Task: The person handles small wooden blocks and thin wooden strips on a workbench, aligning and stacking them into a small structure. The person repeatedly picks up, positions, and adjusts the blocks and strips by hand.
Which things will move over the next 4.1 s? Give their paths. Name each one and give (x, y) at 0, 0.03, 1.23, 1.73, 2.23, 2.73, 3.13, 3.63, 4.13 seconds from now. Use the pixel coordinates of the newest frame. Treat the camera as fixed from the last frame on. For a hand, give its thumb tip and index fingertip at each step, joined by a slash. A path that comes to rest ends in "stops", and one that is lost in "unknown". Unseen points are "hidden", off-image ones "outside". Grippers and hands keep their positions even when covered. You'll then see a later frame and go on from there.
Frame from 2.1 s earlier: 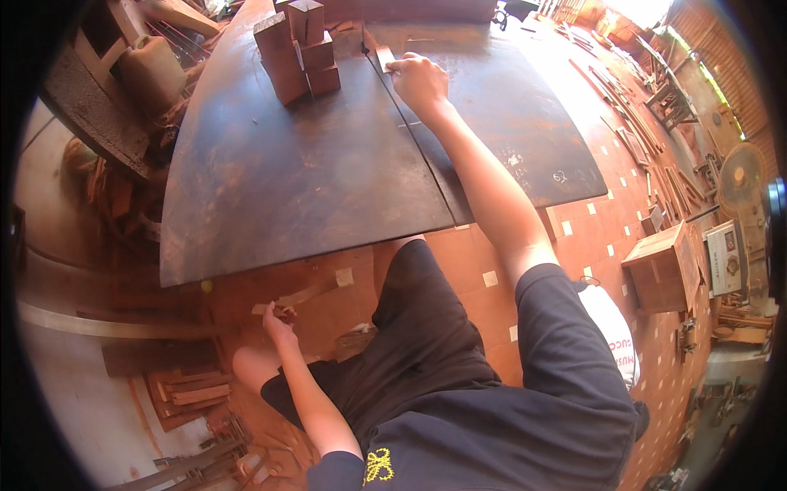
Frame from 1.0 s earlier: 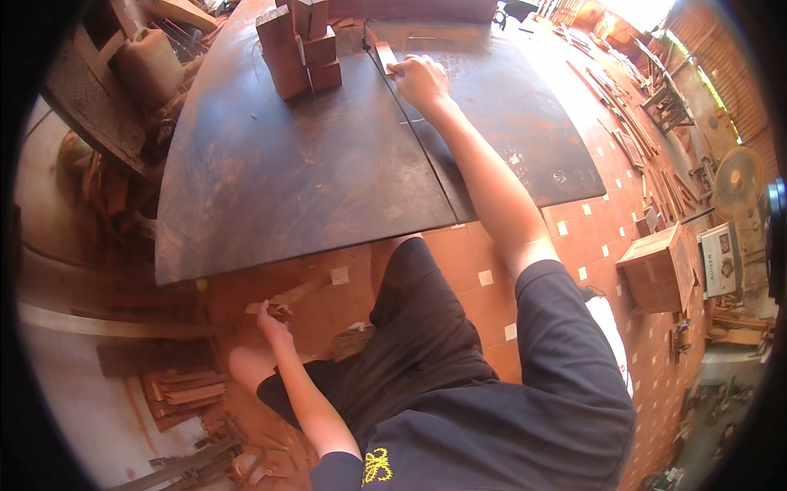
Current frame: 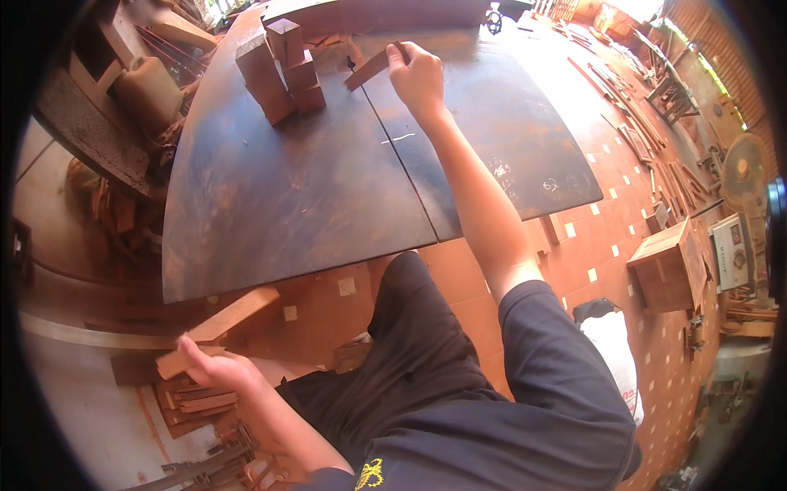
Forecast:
long flat wooden strip with blunt ends: (371, 69) (374, 71) (392, 51) (385, 47) (380, 53) (373, 53) (374, 67) (367, 67) (364, 65)
long wooden strip with pointed end: (231, 315) (238, 312) (316, 136) (332, 142) stops
short pointed wooden strip: (180, 361) (174, 352) (281, 105) (282, 106) (280, 106) (276, 108) (269, 110) (264, 111) (275, 109)
left hand: (179, 343)/(180, 335) (177, 335)/(180, 327) (296, 102)/(303, 110) (296, 109)/(305, 112) (296, 104)/(300, 113) (291, 101)/(296, 116) (289, 97)/(293, 115) (286, 99)/(291, 118) (302, 104)/(295, 113)
right hand: (392, 51)/(392, 52) (397, 50)/(397, 52) (410, 52)/(410, 53) (404, 52)/(405, 50) (397, 56)/(398, 53) (388, 63)/(386, 58) (383, 74)/(380, 69) (374, 75)/(369, 70) (379, 83)/(370, 80)

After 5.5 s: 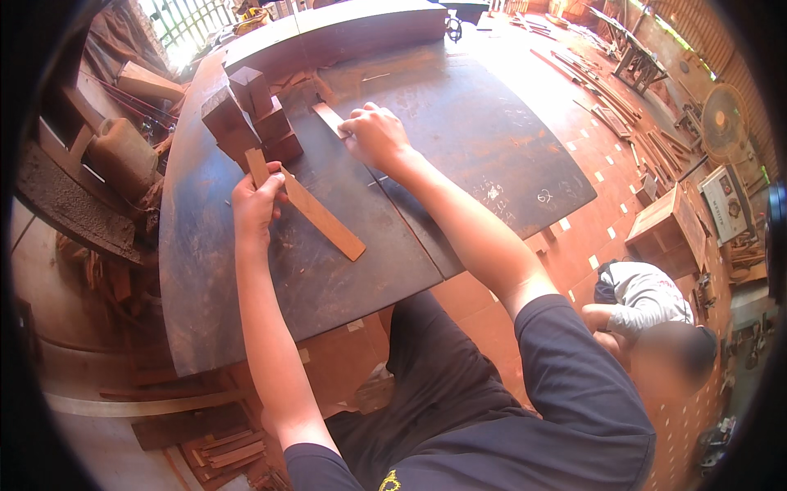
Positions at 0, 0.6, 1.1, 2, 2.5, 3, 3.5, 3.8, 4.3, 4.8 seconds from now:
short pointed wooden strip: (258, 168) (256, 166) (280, 165) (307, 174) (307, 173) (308, 183) (304, 174) (297, 171) (295, 170) (273, 163)
left hand: (279, 174)/(280, 167) (276, 160)/(282, 172) (303, 172)/(298, 165) (313, 182)/(307, 174) (309, 186)/(303, 176) (309, 186)/(308, 177) (303, 179)/(301, 171) (299, 172)/(294, 168) (302, 167)/(296, 166) (289, 159)/(286, 164)

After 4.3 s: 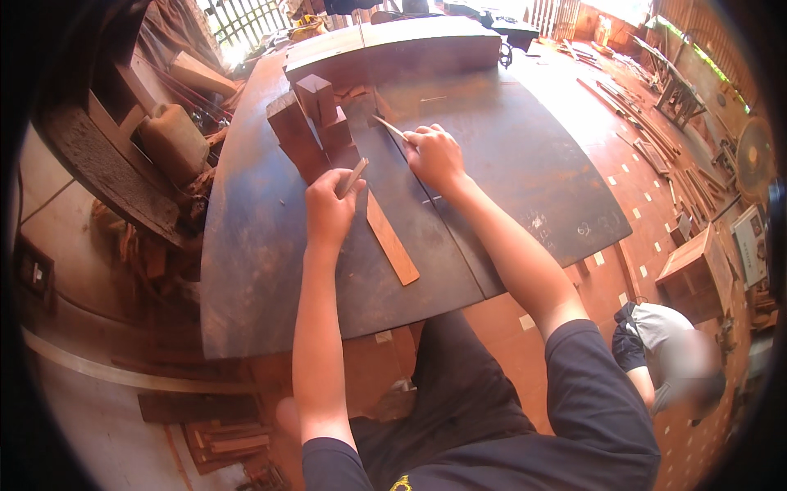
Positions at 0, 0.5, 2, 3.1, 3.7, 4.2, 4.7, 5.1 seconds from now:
long flat wooden strip with blunt ends: (396, 131) (396, 133) (395, 136) (395, 135) (396, 133) (397, 134) (404, 125) (402, 90)
short pointed wooden strip: (352, 179) (332, 170) (304, 184) (300, 187) (296, 188) (293, 190) (321, 184) (317, 179)
left hand: (360, 178)/(353, 176) (348, 169)/(344, 173) (311, 164)/(321, 156) (292, 166)/(304, 155) (256, 199)/(292, 199) (252, 206)/(295, 201) (273, 167)/(325, 154) (290, 172)/(317, 161)
right hand: (406, 144)/(406, 140) (406, 143)/(406, 145) (406, 149)/(406, 149) (406, 150)/(408, 149) (408, 148)/(410, 147) (408, 147)/(411, 146) (422, 124)/(421, 128) (427, 109)/(422, 112)

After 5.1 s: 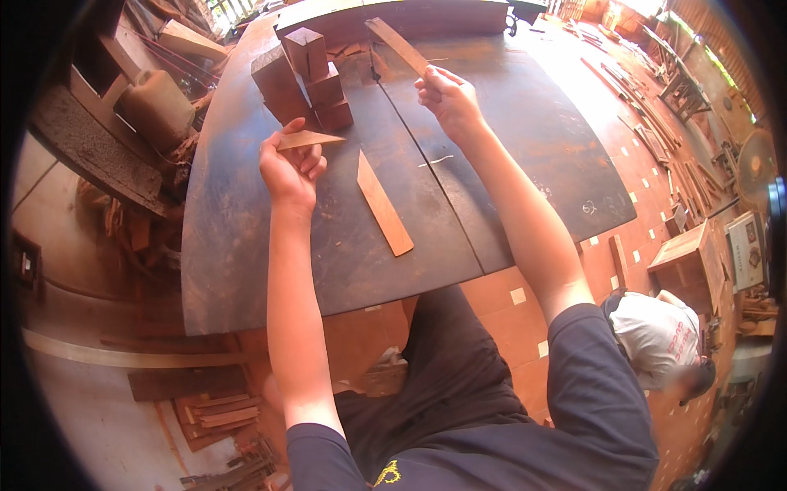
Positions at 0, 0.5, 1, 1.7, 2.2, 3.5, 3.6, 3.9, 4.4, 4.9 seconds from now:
long flat wooden strip with blunt ends: (401, 48) (401, 82) (398, 73) (396, 85) (386, 59) (379, 113) (379, 114) (368, 113) (363, 126) (373, 126)
short pointed wooden strip: (304, 140) (302, 129) (312, 123) (321, 121) (326, 119) (336, 124) (336, 123) (323, 121) (329, 130) (330, 142)
left hand: (275, 133)/(305, 120) (261, 132)/(302, 113) (275, 125)/(316, 110) (295, 122)/(319, 110) (314, 128)/(319, 110) (334, 138)/(332, 123) (334, 138)/(332, 124) (324, 133)/(319, 122) (325, 142)/(320, 130) (327, 147)/(326, 135)
right hand: (428, 69)/(422, 72) (418, 94)/(415, 99) (422, 71)/(414, 81) (417, 82)/(409, 89) (433, 65)/(421, 68) (420, 75)/(415, 87) (418, 76)/(414, 90) (403, 86)/(410, 95) (386, 116)/(388, 108) (368, 188)/(390, 164)

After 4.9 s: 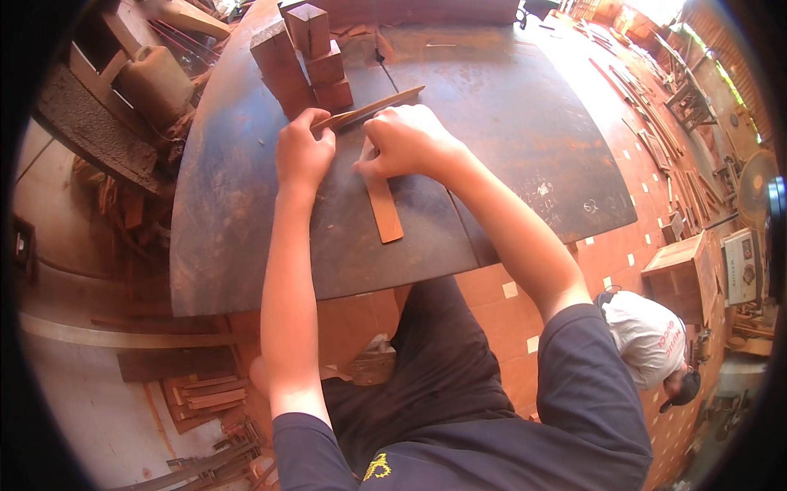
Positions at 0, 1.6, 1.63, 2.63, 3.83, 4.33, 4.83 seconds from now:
long flat wooden strip with blunt ends: (375, 108) (355, 103) (353, 107) (356, 102) (344, 100) (375, 97) (383, 93)
long wooden strip with pointed end: (381, 196) (427, 79) (430, 79) (420, 79) (392, 43) (404, 51) (410, 61)
short pointed wooden strip: (330, 122) (310, 128) (310, 131) hidden hidden hidden hidden
left hand: (326, 126)/(326, 114) (321, 127)/(309, 123) (320, 129)/(309, 125) (320, 126)/(318, 120) (324, 110)/(327, 97) (348, 112)/(346, 104) (357, 115)/(353, 108)
right hand: (366, 170)/(390, 148) (438, 56)/(447, 63) (440, 57)/(449, 64) (418, 75)/(434, 79) (379, 83)/(392, 76) (396, 88)/(403, 95) (408, 84)/(421, 95)

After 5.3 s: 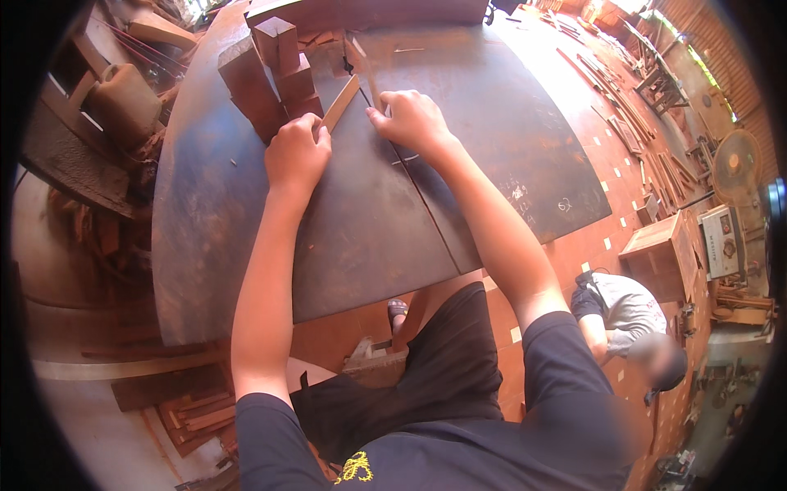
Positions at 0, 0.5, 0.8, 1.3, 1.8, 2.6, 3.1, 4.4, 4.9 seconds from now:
long flat wooden strip with blunt ends: (341, 104) (332, 101) (332, 105) (328, 112) (350, 93) (434, 75) stops
long wooden strip with pointed end: (371, 81) (363, 89) (356, 91) (353, 75) (341, 87) (416, 77) stops
tall stack of dark wooden blocks: (252, 90) (252, 90) (252, 90) (252, 90) (252, 90) (258, 82) (254, 84) (268, 107) (263, 102)
left hand: (323, 127)/(318, 127) (325, 129)/(319, 130) (330, 128)/(324, 130) (327, 112)/(324, 109) (354, 130)/(347, 114) (283, 95)/(223, 83) (280, 105)/(236, 89) (286, 130)/(254, 102) (287, 121)/(250, 98)
right hand: (371, 111)/(388, 114) (374, 108)/(386, 113) (368, 102)/(380, 106) (378, 91)/(384, 93) (364, 119)/(367, 116) (407, 90)/(418, 88) (388, 102)/(399, 102) (368, 105)/(376, 103) (368, 102)/(376, 101)

